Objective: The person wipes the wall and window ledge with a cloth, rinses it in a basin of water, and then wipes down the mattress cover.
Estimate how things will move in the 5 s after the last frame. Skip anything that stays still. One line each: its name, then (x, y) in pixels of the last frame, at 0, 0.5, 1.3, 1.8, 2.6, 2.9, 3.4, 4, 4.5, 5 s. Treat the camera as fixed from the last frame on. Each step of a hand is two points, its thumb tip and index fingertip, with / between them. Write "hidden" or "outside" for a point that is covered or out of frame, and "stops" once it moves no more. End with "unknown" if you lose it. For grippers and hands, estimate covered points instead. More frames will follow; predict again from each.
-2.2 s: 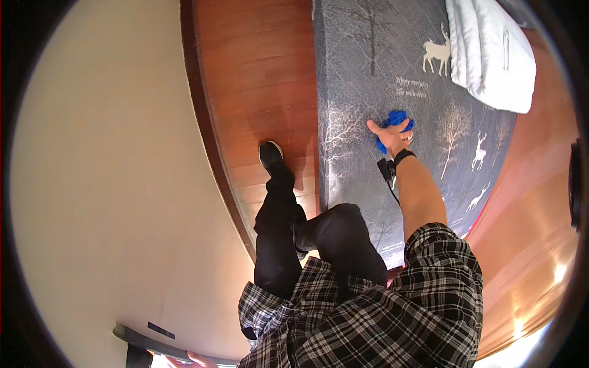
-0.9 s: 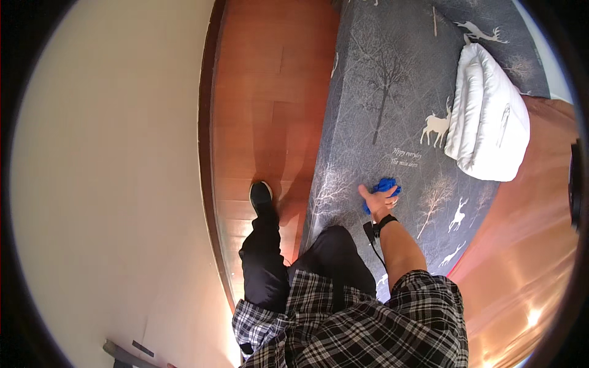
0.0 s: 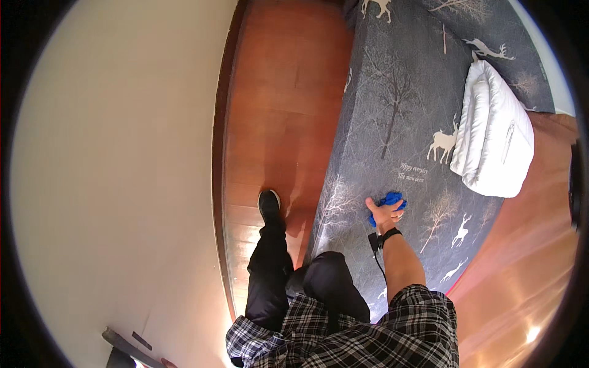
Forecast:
blue cleaning cloth: (389, 201) (392, 200) (305, 290) (347, 302) (177, 357) (168, 348) (185, 360) outside outside outside
left hand: (159, 357)/(147, 353) (165, 354)/(148, 354) (157, 340)/(133, 341) (165, 305)/(142, 301) (235, 355)/(216, 356) (249, 355)/(232, 355) (307, 328)/(306, 323) (290, 346)/(292, 340) (296, 358)/(300, 352) (301, 362)/(306, 354)

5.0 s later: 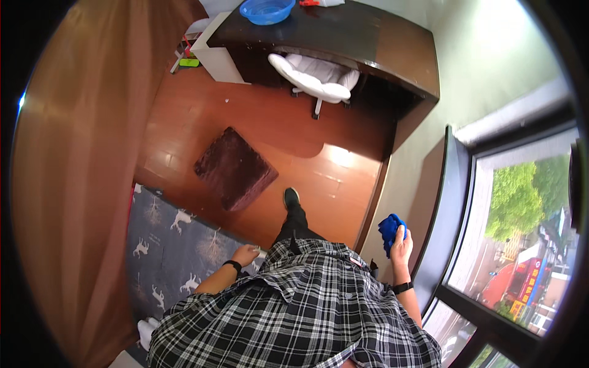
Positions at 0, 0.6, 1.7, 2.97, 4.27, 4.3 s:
blue cleaning cloth: (391, 232) (350, 152) (293, 18) (272, 6) (264, 3) (265, 2)
left hand: (260, 253)/(256, 250) (231, 188)/(229, 188) (218, 137)/(217, 139) (193, 79)/(191, 86) (190, 66)/(190, 71) (190, 66)/(190, 72)
right hand: (401, 225)/(395, 227) (361, 138)/(357, 148) (296, 6)/(296, 16) (268, 14)/(265, 9) outside/(268, 2) outside/(268, 1)

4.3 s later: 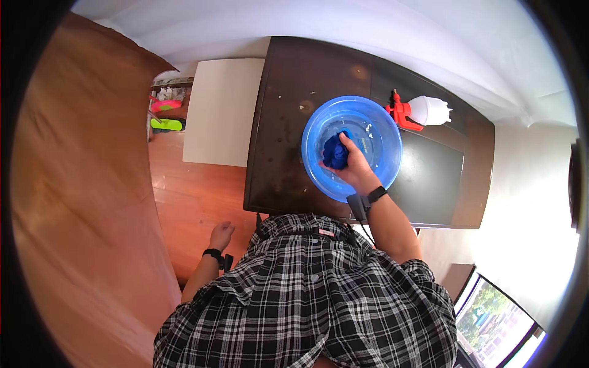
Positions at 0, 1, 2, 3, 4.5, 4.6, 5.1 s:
blue cleaning cloth: (336, 151) (327, 159) (326, 217) (334, 237) (298, 272) (299, 268) (305, 276)
left hand: (233, 226)/(230, 222) (230, 217)/(226, 213) (236, 157)/(236, 152) (296, 126)/(297, 123) (514, 304)/(511, 309) (525, 316)/(524, 322) (521, 320)/(520, 326)
right hand: (341, 137)/(335, 138) (336, 140)/(327, 144) (327, 210)/(330, 207) (347, 238)/(341, 235) (307, 279)/(300, 276) (308, 275)/(302, 272) (312, 284)/(306, 279)

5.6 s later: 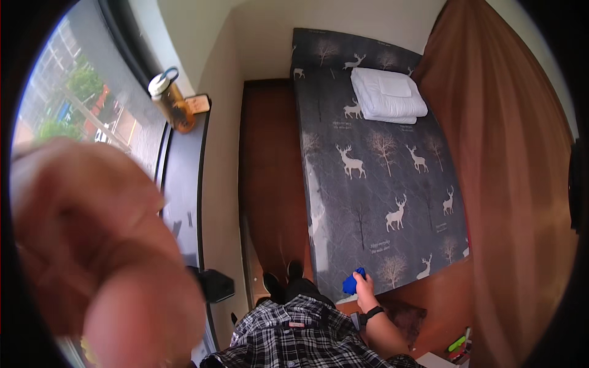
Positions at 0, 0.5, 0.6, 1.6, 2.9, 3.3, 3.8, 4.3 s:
blue cleaning cloth: (352, 282) (348, 242) (344, 223) (324, 129) (334, 97) (336, 87) (323, 104) (331, 92)
left hand: (79, 296)/(72, 140) (322, 193)/(318, 188) (325, 195)/(319, 191) (318, 118)/(318, 120) (331, 81)/(332, 81) (330, 85)/(331, 82) (318, 103)/(319, 99) (327, 85)/(327, 84)
right hand: (355, 272)/(355, 273) (353, 231)/(352, 236) (348, 213)/(346, 217) (329, 126)/(328, 132) (334, 117)/(337, 122) (332, 105)/(341, 110) (349, 140)/(362, 163) (349, 141)/(362, 164)

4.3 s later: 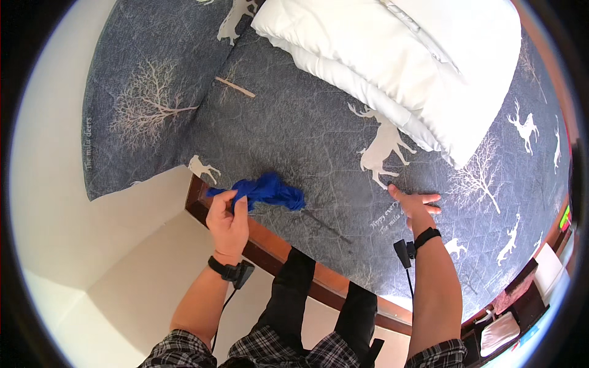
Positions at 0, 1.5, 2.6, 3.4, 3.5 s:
blue cleaning cloth: (265, 191) (218, 175) (259, 211) (203, 136) (200, 138)
left hand: (242, 199)/(237, 192) (225, 186)/(219, 179) (256, 223)/(256, 210) (202, 139)/(198, 126) (199, 142)/(194, 130)

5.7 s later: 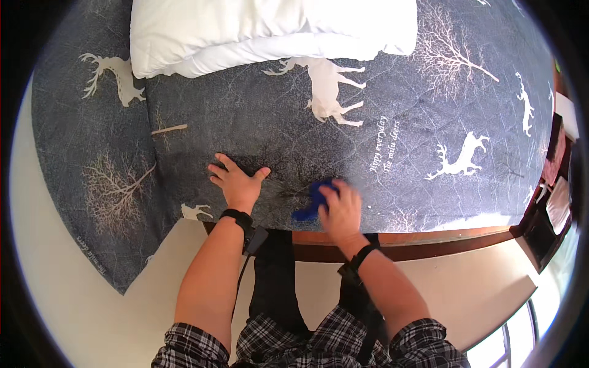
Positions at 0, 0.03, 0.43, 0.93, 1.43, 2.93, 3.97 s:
blue cleaning cloth: (318, 197) (319, 190) (325, 110) (388, 113) (328, 228) (401, 102) (437, 132)
right hand: (323, 204)/(325, 185) (326, 196)/(328, 178) (326, 119)/(328, 95) (388, 120)/(399, 103) (325, 243)/(321, 230) (401, 113)/(411, 92) (429, 141)/(441, 130)

